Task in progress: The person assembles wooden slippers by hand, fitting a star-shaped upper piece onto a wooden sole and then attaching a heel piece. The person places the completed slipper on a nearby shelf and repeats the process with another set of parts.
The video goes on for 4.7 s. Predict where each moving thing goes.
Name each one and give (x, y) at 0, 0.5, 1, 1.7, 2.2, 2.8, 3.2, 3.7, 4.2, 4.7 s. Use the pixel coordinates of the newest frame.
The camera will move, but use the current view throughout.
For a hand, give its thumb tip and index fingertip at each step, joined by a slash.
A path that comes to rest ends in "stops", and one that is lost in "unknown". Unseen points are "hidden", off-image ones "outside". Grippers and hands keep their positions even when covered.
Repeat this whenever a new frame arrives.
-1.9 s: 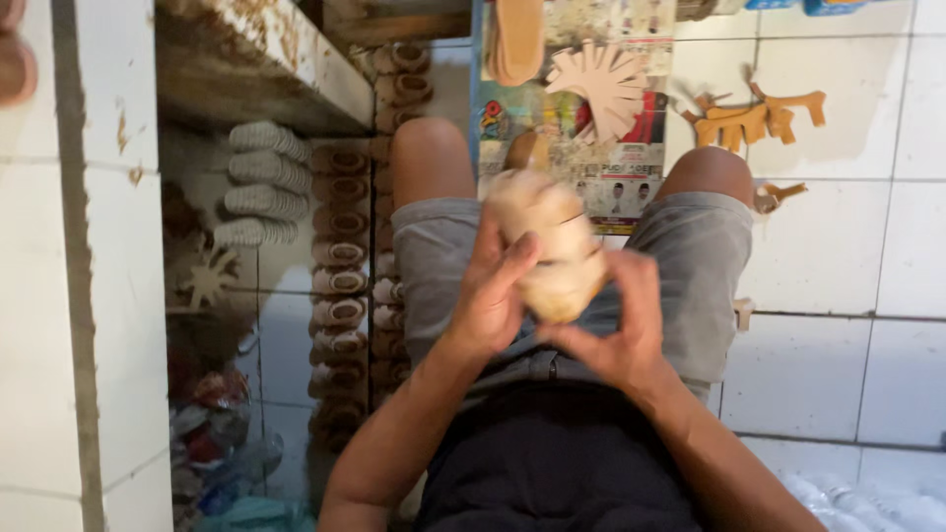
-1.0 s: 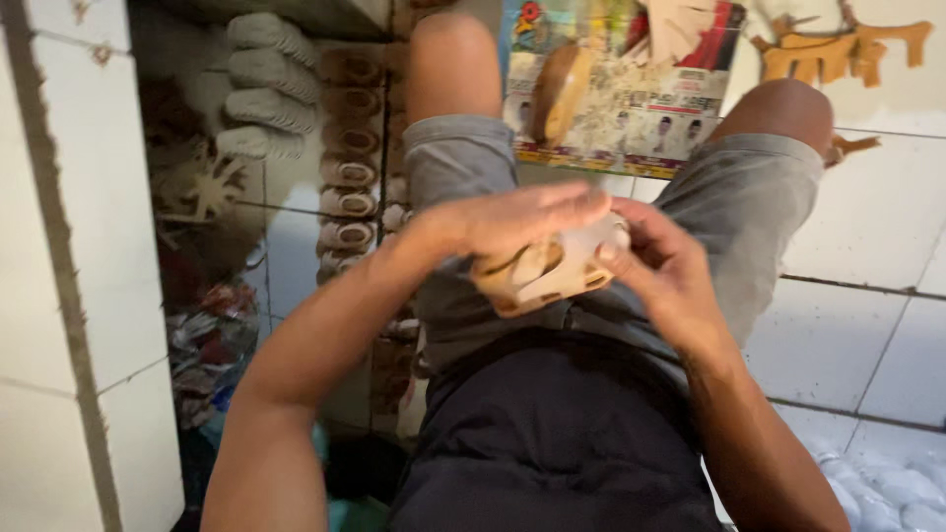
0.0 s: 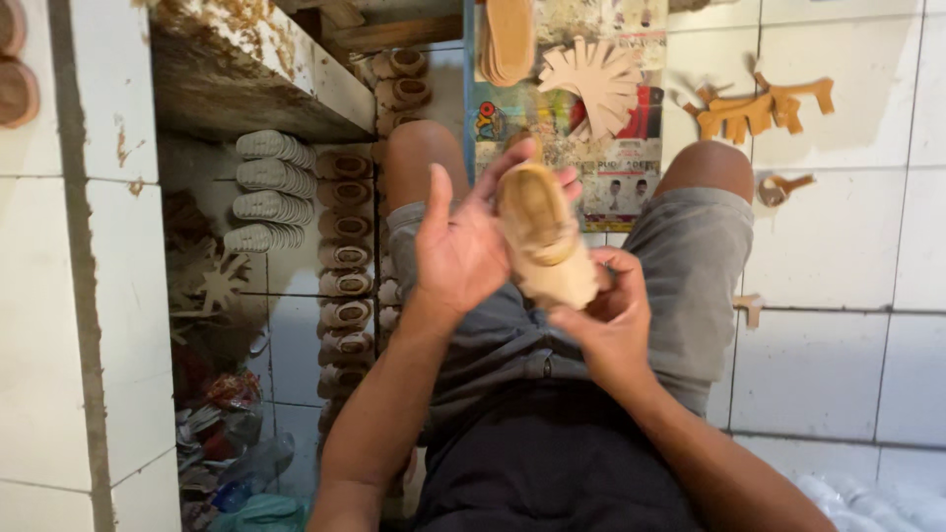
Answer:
beige strapped slipper on a wooden last: (544, 236) (552, 220) (507, 247) (556, 255) (552, 264) (537, 290) (543, 310) (563, 307) (495, 245) (516, 262)
left hand: (429, 169)/(526, 149) (445, 169)/(523, 137) (436, 185)/(512, 156) (525, 290)/(556, 243) (520, 288)/(543, 238) (523, 278)/(526, 258) (536, 288)/(533, 261) (499, 258)/(551, 265) (438, 197)/(490, 178) (457, 198)/(522, 194)
right hand: (553, 307)/(588, 252) (565, 288)/(587, 241) (518, 335)/(558, 279) (584, 187)/(568, 178) (559, 248)/(564, 204) (544, 276)/(545, 265) (553, 297)/(551, 273) (596, 335)/(561, 257) (545, 286)/(535, 298) (572, 301)/(553, 305)

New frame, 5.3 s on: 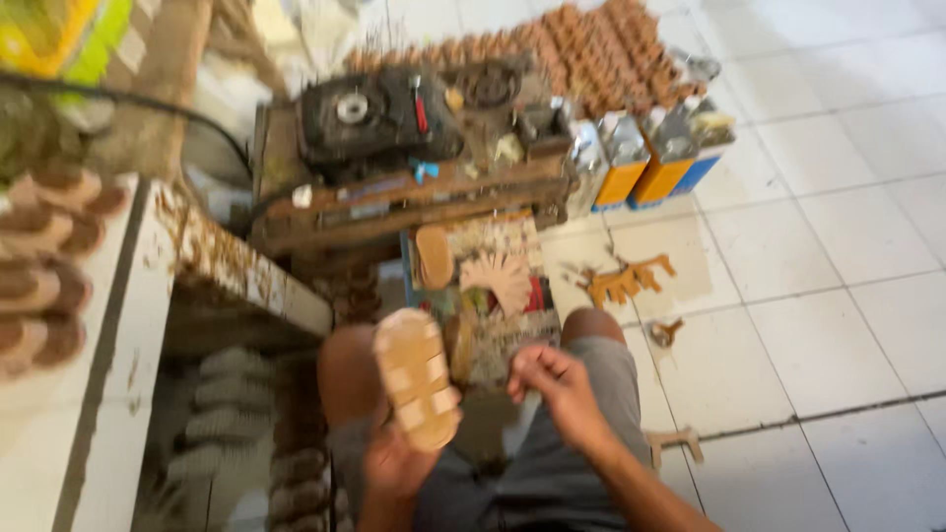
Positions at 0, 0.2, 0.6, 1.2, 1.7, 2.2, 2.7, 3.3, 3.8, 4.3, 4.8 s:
beige strapped slipper on a wooden last: (415, 378) (385, 355) (401, 359) (471, 365) (484, 377) (440, 333) (448, 327) (450, 338) (450, 341) (440, 341) (437, 361)
left hand: (388, 417)/(414, 362) (332, 402)/(381, 342) (363, 373)/(413, 336) (446, 364)/(460, 351) (465, 380)/(475, 348) (402, 327)/(430, 295) (428, 355)/(434, 304) (430, 361)/(438, 318) (431, 363)/(436, 318) (430, 344)/(434, 318) (411, 350)/(417, 337)
right hand: (523, 362)/(514, 370) (497, 385)/(496, 397) (484, 414)/(487, 419) (490, 345)/(495, 305) (493, 366)/(493, 315) (481, 336)/(444, 354) (482, 336)/(454, 323) (478, 344)/(458, 351) (480, 344)/(456, 354) (470, 350)/(452, 339) (473, 367)/(452, 350)

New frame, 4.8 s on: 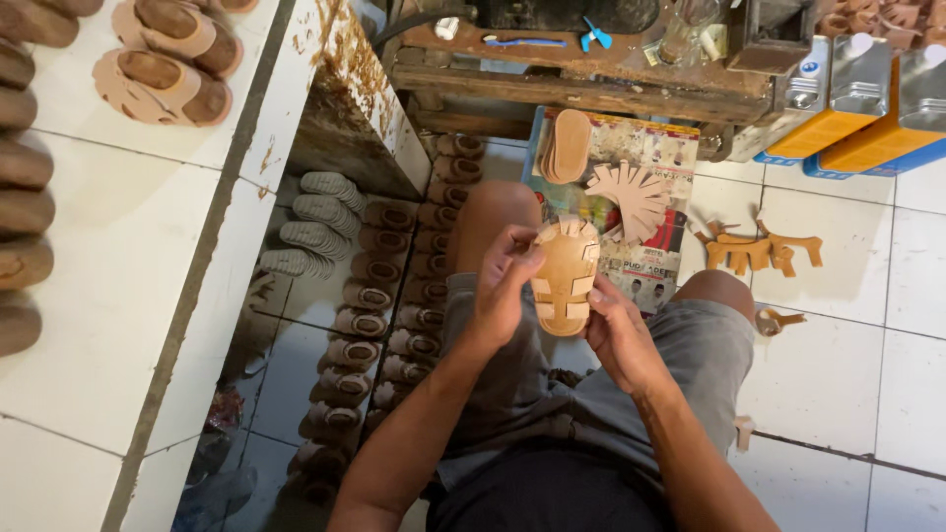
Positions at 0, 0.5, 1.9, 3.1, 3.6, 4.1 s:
beige strapped slipper on a wooden last: (565, 275) (535, 294) (500, 281) (160, 157) stops
bare wooden shoe last: hidden hidden hidden (551, 250) (583, 267) (617, 351)
left hand: (535, 251)/(543, 239) (539, 265)/(541, 253) (490, 296)/(488, 251) (448, 149)/(407, 104) (605, 120)/(574, 87) (593, 132)/(570, 124)
right hand: (592, 292)/(568, 264) (584, 315)/(570, 281) (547, 344)/(564, 307) (526, 268)/(559, 220) (574, 277)/(587, 261) (647, 356)/(622, 339)

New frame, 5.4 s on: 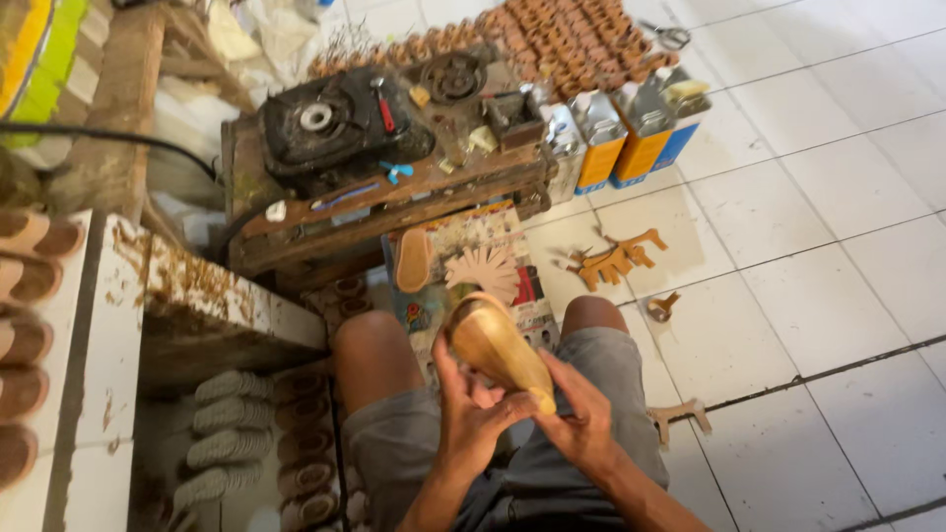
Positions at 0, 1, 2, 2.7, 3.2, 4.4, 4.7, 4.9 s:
bare wooden shoe last: (500, 352) (488, 377) (482, 306) (499, 295) (498, 291) (480, 359) (441, 337) (424, 336)
tan oval insole: (482, 340) (476, 370) (478, 313) hidden hidden (469, 350) (435, 324) (416, 324)
star-shaped beige upper piece: (486, 272) (486, 272) (494, 263) (522, 261) (604, 286) (546, 308) (524, 280) (510, 274)
left hand: (529, 399)/(455, 320) (510, 423)/(446, 336) (492, 303)/(458, 284) (517, 298)/(481, 271) (510, 290)/(470, 263) (501, 414)/(435, 312) (468, 407)/(393, 294) (448, 409)/(373, 290)
right hand: (530, 397)/(546, 352) (509, 413)/(528, 371) (480, 268)/(478, 263) (519, 272)/(518, 276) (619, 299)/(616, 284) (511, 397)/(529, 353) (470, 382)/(497, 332) (446, 374)/(474, 325)

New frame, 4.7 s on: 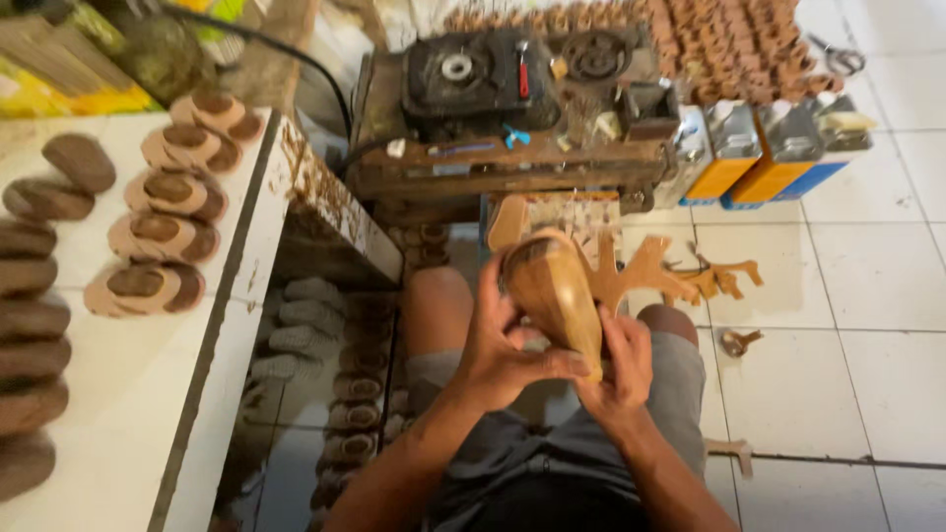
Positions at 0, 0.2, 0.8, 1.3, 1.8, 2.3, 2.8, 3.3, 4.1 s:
bare wooden shoe last: (556, 300) (545, 294) (551, 309) (531, 294) (540, 306) (510, 307) (516, 319) (536, 297) (525, 310)
tan oval insole: (553, 287) (539, 281) hidden hidden (537, 301) (528, 311) (520, 321) (540, 293) hidden
star-shaped beige upper piece: (633, 272) (615, 260) (615, 275) (596, 271) (603, 279) (597, 280) (603, 300) (613, 274) (626, 293)
left hand: (577, 366)/(524, 250) (563, 362)/(512, 241) (567, 364)/(523, 254) (545, 329)/(499, 256) (551, 332)/(512, 272) (518, 326)/(484, 275) (515, 335)/(497, 286) (544, 332)/(505, 256) (519, 316)/(501, 272)
right hand: (562, 349)/(607, 311) (546, 335)/(590, 298) (562, 351)/(597, 311) (541, 352)/(574, 312) (553, 358)/(584, 314) (609, 327)/(633, 292) (618, 335)/(610, 320) (562, 363)/(592, 312) (639, 321)/(646, 311)

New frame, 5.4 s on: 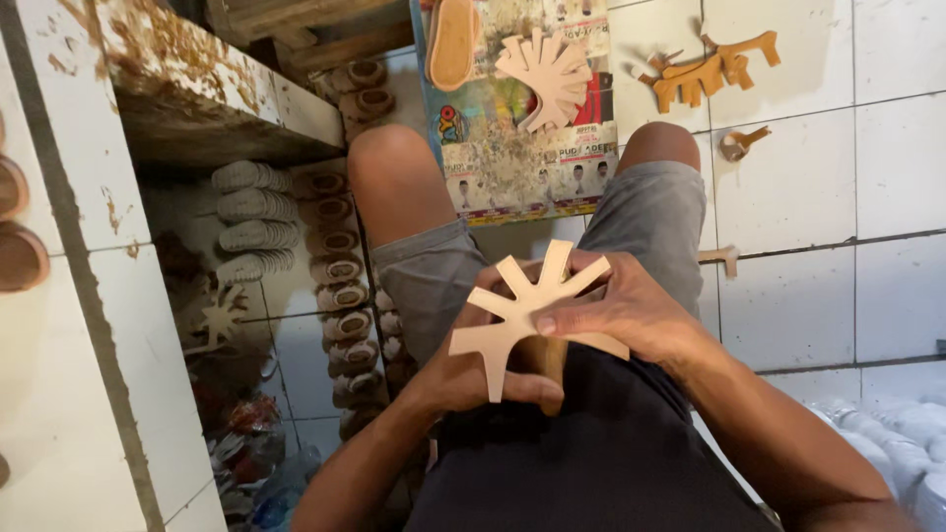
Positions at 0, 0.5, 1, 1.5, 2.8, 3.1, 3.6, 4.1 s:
bare wooden shoe last: (544, 358) (549, 389) (542, 399) (545, 411) (549, 424) stops
star-shaped beige upper piece: (529, 309) (536, 351) (528, 362) (534, 353) (543, 361) stops
left hand: (554, 396)/(529, 269) (552, 437)/(539, 309) (546, 450)/(536, 330) (532, 378)/(528, 337) (534, 391)/(529, 340) stops
right hand: (542, 327)/(522, 281) (552, 367)/(530, 322) (538, 381)/(520, 340) (542, 385)/(522, 339) (556, 383)/(545, 341) (555, 384)/(542, 341) (554, 386)/(542, 351) (555, 386)/(541, 349)

